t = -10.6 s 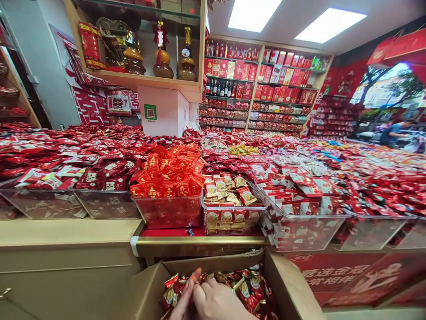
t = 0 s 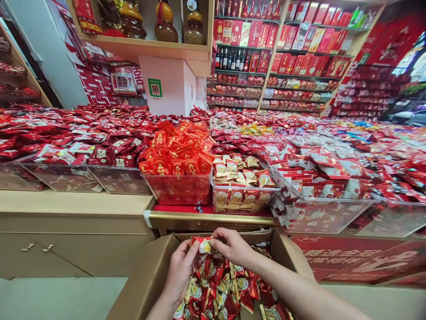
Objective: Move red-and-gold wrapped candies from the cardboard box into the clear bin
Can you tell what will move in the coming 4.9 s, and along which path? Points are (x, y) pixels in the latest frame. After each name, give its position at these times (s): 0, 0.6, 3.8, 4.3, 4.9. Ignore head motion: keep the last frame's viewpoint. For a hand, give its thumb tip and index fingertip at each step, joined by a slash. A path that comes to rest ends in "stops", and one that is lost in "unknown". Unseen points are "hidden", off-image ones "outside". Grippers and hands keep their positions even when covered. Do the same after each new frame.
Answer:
right hand: (212, 242)/(212, 247) (207, 246)/(209, 256) unknown

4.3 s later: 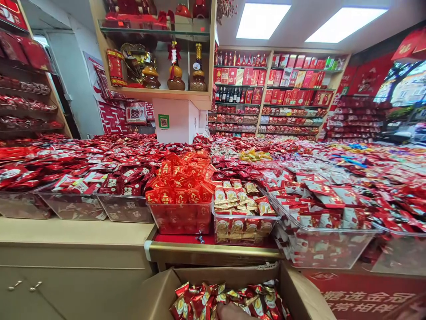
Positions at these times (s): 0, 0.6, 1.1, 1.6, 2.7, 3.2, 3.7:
red-and-gold wrapped candy: hidden (205, 293) (205, 287) (202, 292) (206, 278) (205, 284) (204, 285)
right hand: outside/(216, 319) (222, 305)/(213, 295) (205, 296)/(206, 294) (206, 294)/(206, 298) (205, 286)/(210, 277) (207, 303)/(204, 279) (207, 302)/(204, 268)

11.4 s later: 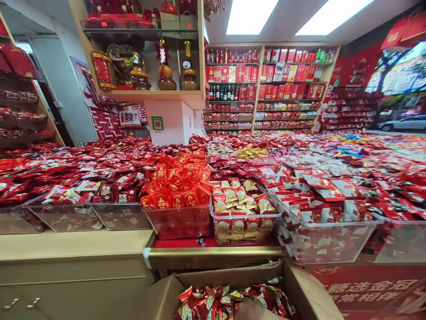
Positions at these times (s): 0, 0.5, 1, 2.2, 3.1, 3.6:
red-and-gold wrapped candy: hidden (217, 302) (222, 289) (215, 300) (214, 290) (216, 301)

